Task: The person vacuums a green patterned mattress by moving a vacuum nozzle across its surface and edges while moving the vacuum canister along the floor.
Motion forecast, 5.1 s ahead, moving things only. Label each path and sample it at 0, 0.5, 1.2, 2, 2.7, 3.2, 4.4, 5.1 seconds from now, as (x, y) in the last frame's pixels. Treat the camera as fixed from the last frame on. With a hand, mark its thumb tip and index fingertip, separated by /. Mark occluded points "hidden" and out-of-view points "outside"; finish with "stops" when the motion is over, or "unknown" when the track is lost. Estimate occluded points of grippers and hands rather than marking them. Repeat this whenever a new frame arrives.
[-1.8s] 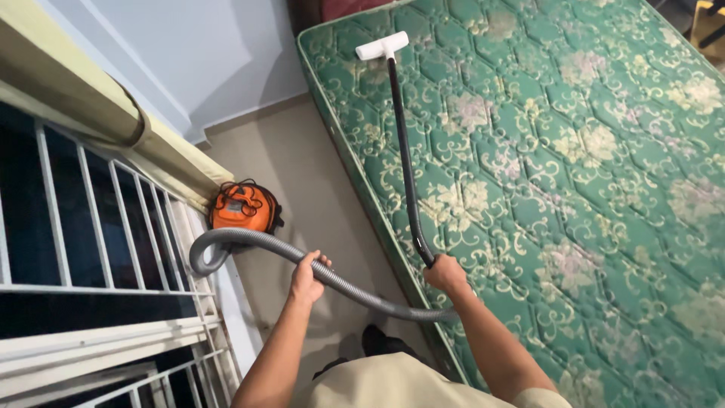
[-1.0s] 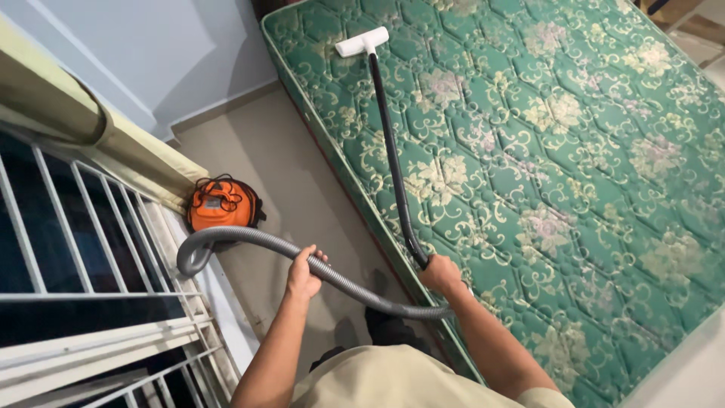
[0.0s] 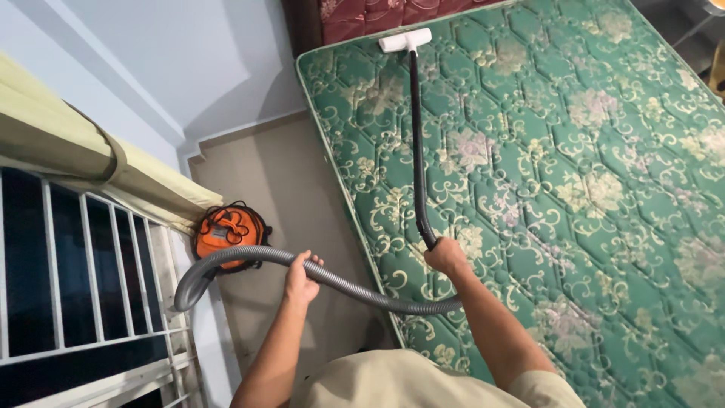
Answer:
black vacuum wand with white nozzle: (417, 138) (417, 127) (411, 161) (405, 205) (418, 182) (442, 153) (425, 151) (387, 211)
grey ribbed vacuum hose: (299, 263) (297, 264) (287, 280) (285, 300) (292, 284) (311, 264) (293, 270) (252, 319)
left hand: (308, 251)/(309, 253) (305, 252)/(305, 254) (297, 270)/(299, 272) (296, 293)/(297, 295) (302, 275)/(304, 277) (321, 254)/(322, 257) (302, 259)/(304, 261) (264, 310)/(265, 310)
right hand: (429, 252)/(434, 249) (430, 234)/(435, 230) (421, 283)/(429, 281) (413, 347)/(417, 341) (419, 314)/(425, 310) (439, 272)/(445, 270) (423, 260)/(430, 256) (378, 333)/(390, 329)

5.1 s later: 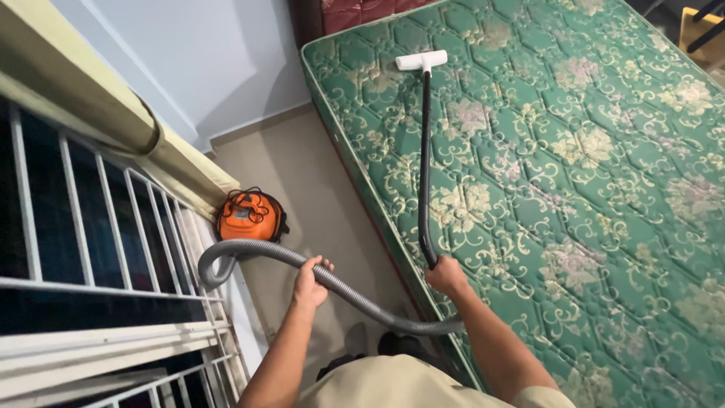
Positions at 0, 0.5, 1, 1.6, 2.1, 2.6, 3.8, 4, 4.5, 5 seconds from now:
black vacuum wand with white nozzle: (426, 159) (421, 178) (414, 203) (389, 214) (335, 249) (334, 227) (338, 159) (333, 142) (310, 118) (299, 118)
grey ribbed vacuum hose: (308, 266) (312, 290) (324, 335) (314, 354) (296, 365) (283, 326) (278, 216) (276, 200) (237, 165) (218, 161)
left hand: (319, 257)/(319, 258) (318, 277)/(319, 279) (328, 322)/(329, 324) (319, 345)/(319, 344) (298, 354)/(296, 351) (283, 315)/(283, 313) (288, 216)/(275, 204) (289, 207)/(268, 189) (235, 150)/(240, 159) (231, 156)/(228, 163)
right hand: (426, 269)/(435, 267) (432, 292)/(441, 287) (444, 319)/(452, 317) (423, 322)/(430, 316) (395, 317)/(402, 320) (376, 285)/(386, 293) (349, 193)/(355, 198) (345, 175)/(349, 180) (322, 139)/(324, 145) (303, 147)/(311, 156)

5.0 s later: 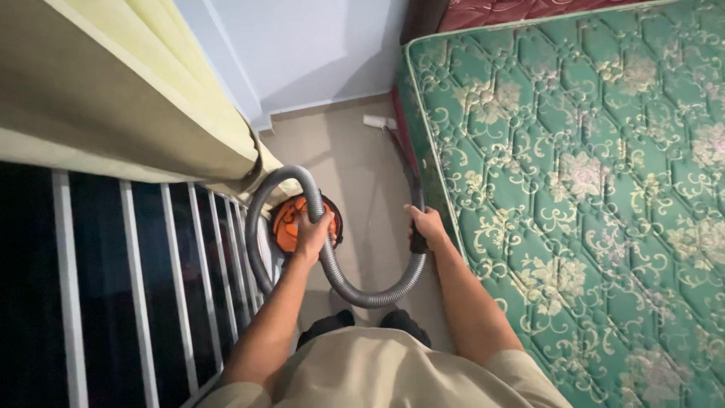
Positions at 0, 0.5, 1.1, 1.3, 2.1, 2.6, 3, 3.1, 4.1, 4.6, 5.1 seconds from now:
black vacuum wand with white nozzle: (409, 170) (393, 179) (394, 151) (391, 155) (391, 162) (390, 156) (389, 165) (388, 164) (387, 162) (395, 172) (399, 174)
right hand: (407, 207)/(413, 216) (390, 225)/(398, 228) (396, 193)/(402, 198) (394, 203)/(400, 209) (393, 205)/(400, 213) (390, 196)/(397, 203) (388, 209)/(394, 214) (386, 206)/(393, 212) (393, 198)/(392, 198) (397, 211)/(401, 224) (401, 230)/(403, 229)

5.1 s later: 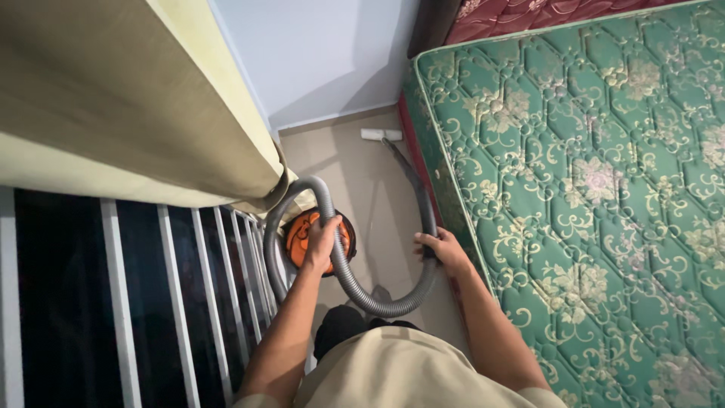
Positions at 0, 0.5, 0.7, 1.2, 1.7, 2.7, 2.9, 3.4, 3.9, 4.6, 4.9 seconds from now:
left hand: (338, 216)/(337, 224) (343, 225)/(337, 224) stops
right hand: (418, 236)/(420, 235) (409, 220)/(414, 225) (409, 225)/(414, 231) (413, 230)/(416, 235) (413, 235)/(416, 241) (417, 247)/(420, 251) (415, 240)/(417, 244) (417, 252)/(419, 254) (415, 231)/(417, 236) (414, 223)/(417, 229) (418, 237)/(421, 243)

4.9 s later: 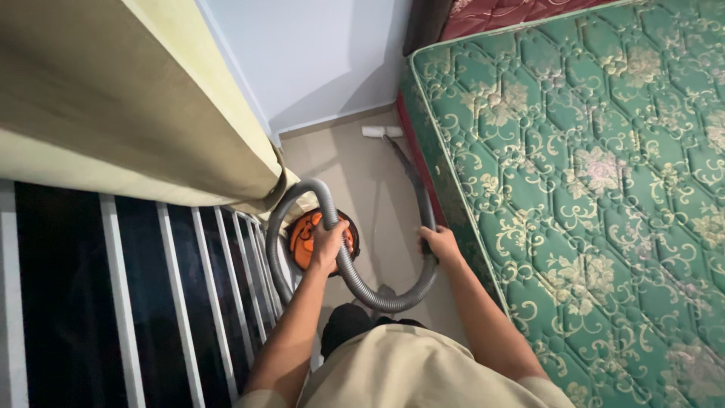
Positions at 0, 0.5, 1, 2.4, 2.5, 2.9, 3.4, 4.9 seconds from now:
black vacuum wand with white nozzle: (415, 179) (412, 172) (416, 182) (412, 156) (413, 154) (413, 149) (422, 160) (470, 265)
grey ribbed vacuum hose: (331, 221) (330, 221) (327, 221) (323, 207) (323, 205) (321, 208) (326, 214) (358, 291)
left hand: (346, 222)/(340, 224) (346, 222)/(341, 225) (341, 220)/(339, 225) (336, 205)/(333, 210) (336, 204)/(332, 209) (334, 206)/(332, 212) (342, 214)/(338, 217) (372, 290)/(367, 290)
right hand: (419, 229)/(423, 235) (415, 218)/(417, 224) (422, 229)/(425, 235) (424, 187)/(421, 207) (425, 185)/(421, 205) (424, 177)/(421, 199) (431, 191)/(427, 212) (479, 309)/(472, 328)

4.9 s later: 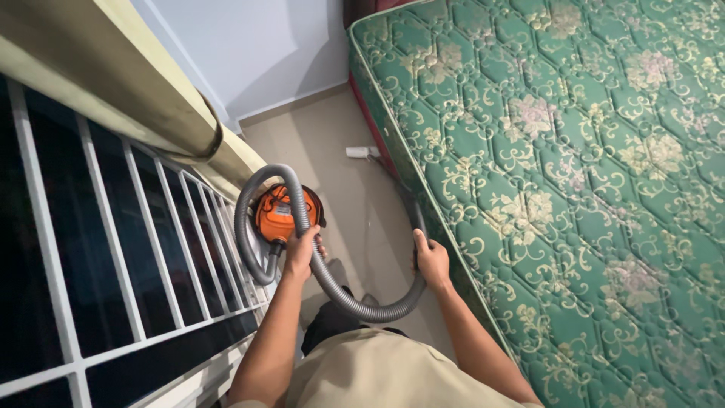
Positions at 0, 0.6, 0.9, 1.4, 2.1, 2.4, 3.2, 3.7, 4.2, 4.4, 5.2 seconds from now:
black vacuum wand with white nozzle: (406, 193) (402, 175) (393, 159) (373, 134) (378, 146) (388, 161) (420, 220) (423, 221) (409, 200) (402, 189) (381, 148)
grey ribbed vacuum hose: (304, 230) (299, 213) (292, 206) (281, 200) (287, 200) (296, 210) (324, 262) (326, 260) (311, 241) (306, 231) (288, 202)
left hand: (317, 227)/(313, 229) (313, 211)/(311, 215) (306, 203)/(305, 207) (294, 198)/(291, 200) (301, 198)/(297, 199) (311, 210)/(309, 214) (340, 262)/(332, 261) (341, 261)/(335, 262) (326, 241)/(321, 244) (321, 230)/(317, 234) (302, 202)/(300, 207)
right hand: (417, 231)/(415, 251) (414, 212)/(412, 231) (403, 194)/(402, 214) (383, 167)/(385, 187) (389, 179)/(392, 199) (400, 195)/(402, 215) (431, 259)/(433, 278) (433, 259)/(434, 279) (418, 236)/(418, 255) (410, 224)/(412, 243) (390, 181)/(393, 200)

